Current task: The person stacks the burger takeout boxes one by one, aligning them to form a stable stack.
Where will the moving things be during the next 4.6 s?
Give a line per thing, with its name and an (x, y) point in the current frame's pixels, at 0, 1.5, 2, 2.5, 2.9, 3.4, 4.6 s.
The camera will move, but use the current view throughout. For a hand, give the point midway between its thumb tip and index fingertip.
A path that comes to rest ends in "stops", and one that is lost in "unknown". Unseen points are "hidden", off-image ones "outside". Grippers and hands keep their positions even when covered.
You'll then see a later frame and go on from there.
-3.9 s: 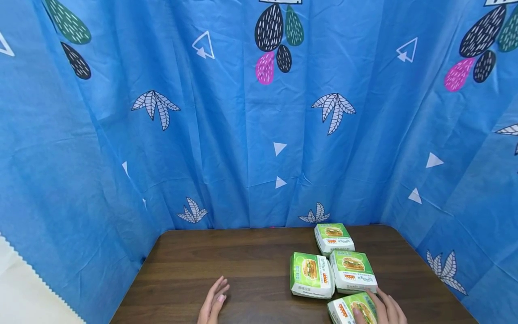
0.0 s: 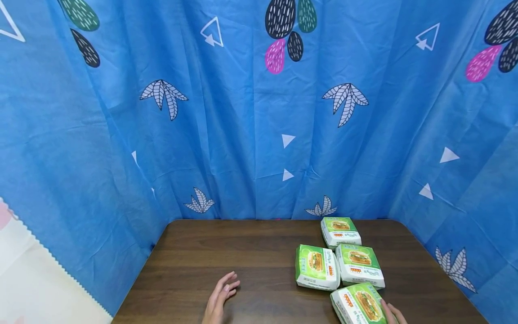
green and white burger box: hidden hidden hidden (346, 300) (344, 298) (341, 296) (329, 292)

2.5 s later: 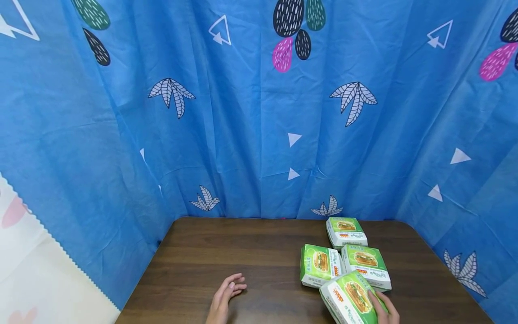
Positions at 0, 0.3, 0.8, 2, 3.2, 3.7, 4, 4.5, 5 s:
green and white burger box: (351, 301) (349, 299) (347, 297) (334, 292) (321, 289) (318, 287) (317, 287) (314, 285) (310, 284)
right hand: (361, 310) (358, 312) (351, 308) (338, 301) (323, 298) (320, 294) (319, 292) (317, 291) (314, 289)

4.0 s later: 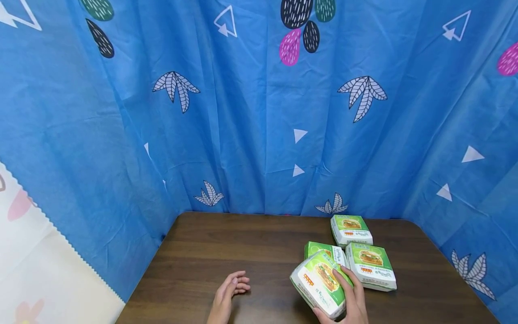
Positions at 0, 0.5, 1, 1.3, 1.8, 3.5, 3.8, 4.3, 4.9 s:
green and white burger box: (321, 285) (318, 283) (314, 282) (311, 282) (308, 283) (298, 286) (296, 288) (295, 290) (290, 293)
right hand: (322, 291) (321, 289) (318, 288) (314, 288) (311, 288) (302, 291) (301, 293) (299, 296) (297, 300)

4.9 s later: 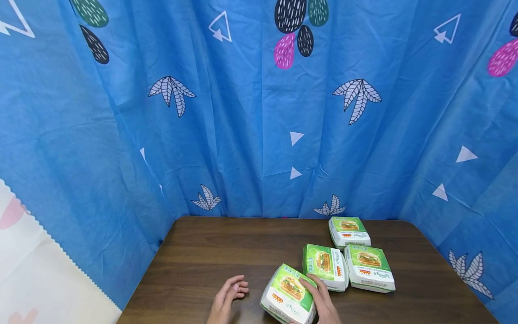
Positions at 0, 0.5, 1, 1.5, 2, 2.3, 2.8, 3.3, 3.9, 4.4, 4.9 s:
right hand: (296, 304) (292, 310) (293, 306) (290, 310) (291, 308) (291, 305) (292, 306) (292, 304) (295, 302) (306, 300) (317, 294)

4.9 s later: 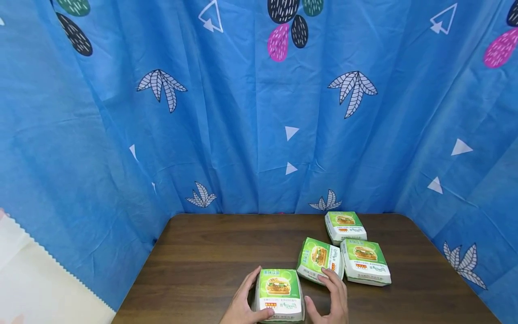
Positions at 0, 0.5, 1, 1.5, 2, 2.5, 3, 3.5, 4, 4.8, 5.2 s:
right hand: (314, 290) (319, 281) (323, 276) (328, 273) (328, 270) (324, 274) (323, 274) (326, 271) (322, 268) stops

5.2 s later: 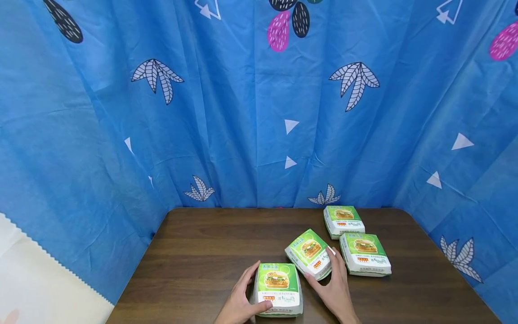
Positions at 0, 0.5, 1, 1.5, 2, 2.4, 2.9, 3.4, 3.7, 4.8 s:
green and white burger box: (310, 254) (310, 254) (310, 254) (311, 253) (312, 253) (311, 254) (309, 256) (307, 258) (306, 259) (303, 264)

